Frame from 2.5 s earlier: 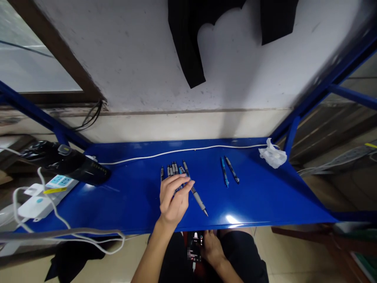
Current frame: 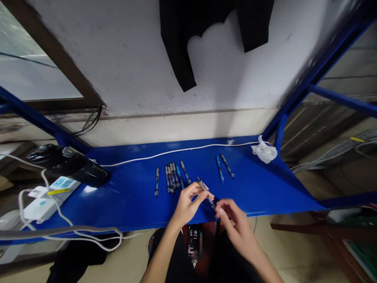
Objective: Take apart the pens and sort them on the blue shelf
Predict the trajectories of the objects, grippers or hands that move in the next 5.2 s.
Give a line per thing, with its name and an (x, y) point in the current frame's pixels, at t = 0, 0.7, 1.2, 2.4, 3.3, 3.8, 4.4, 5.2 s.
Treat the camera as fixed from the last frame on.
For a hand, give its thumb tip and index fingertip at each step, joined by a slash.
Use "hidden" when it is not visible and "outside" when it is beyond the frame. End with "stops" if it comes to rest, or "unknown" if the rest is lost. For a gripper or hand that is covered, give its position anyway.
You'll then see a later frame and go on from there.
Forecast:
grey and black pen: (207, 194) (201, 190) (201, 190) (200, 189) (200, 190) (194, 186) (191, 184) (198, 188)
left hand: (208, 192)/(208, 192) (195, 186)/(198, 183) (198, 186)/(197, 181) (200, 188)/(199, 189) (201, 188)/(199, 190) (187, 182)/(187, 184) (182, 181)/(183, 179) (202, 188)/(199, 187)
right hand: (217, 212)/(214, 207) (208, 194)/(205, 200) (206, 195)/(205, 196) (207, 195)/(202, 195) (208, 195)/(203, 196) (209, 194)/(204, 194) (209, 194)/(204, 192) (207, 194)/(208, 192)

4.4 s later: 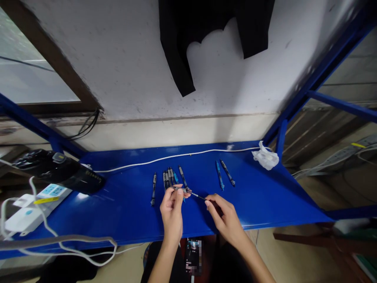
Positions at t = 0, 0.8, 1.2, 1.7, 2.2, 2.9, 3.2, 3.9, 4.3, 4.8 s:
grey and black pen: (190, 193) (197, 197) (179, 191) (191, 195) (201, 201) stops
left hand: (180, 190)/(180, 187) (201, 198)/(198, 196) (181, 190)/(175, 187) (194, 194)/(189, 190) (205, 201)/(205, 200) (205, 203)/(205, 202) (204, 203)/(205, 201) (205, 203)/(205, 197) (205, 203)/(204, 197) (203, 201)/(202, 196)
right hand: (208, 204)/(203, 202) (206, 204)/(207, 201) (207, 203)/(210, 202) (207, 203)/(208, 204) (208, 205)/(210, 205) (208, 205)/(207, 207) (207, 205)/(206, 204) (207, 206)/(207, 203) (208, 205)/(209, 205) (210, 203)/(209, 211)

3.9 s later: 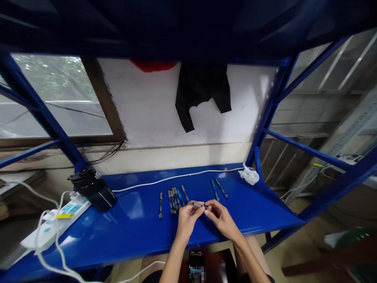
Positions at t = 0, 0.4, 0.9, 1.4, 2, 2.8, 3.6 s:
grey and black pen: (201, 206) (201, 206) (201, 206) (202, 206) (200, 207) (222, 172) (229, 172)
grey and black pen: (161, 204) (161, 204) (161, 204) (161, 204) (161, 204) (161, 204) (164, 178)
left hand: (205, 207)/(204, 205) (205, 207)/(204, 205) (203, 206)/(202, 205) (200, 204)/(202, 205) (200, 205)/(202, 206) (174, 198)/(169, 194) (166, 170)/(165, 169)
right hand: (206, 210)/(206, 211) (207, 208)/(208, 212) (208, 208)/(209, 217) (207, 210)/(207, 216) (208, 208)/(208, 219) (222, 167)/(222, 168) (234, 164)/(234, 173)

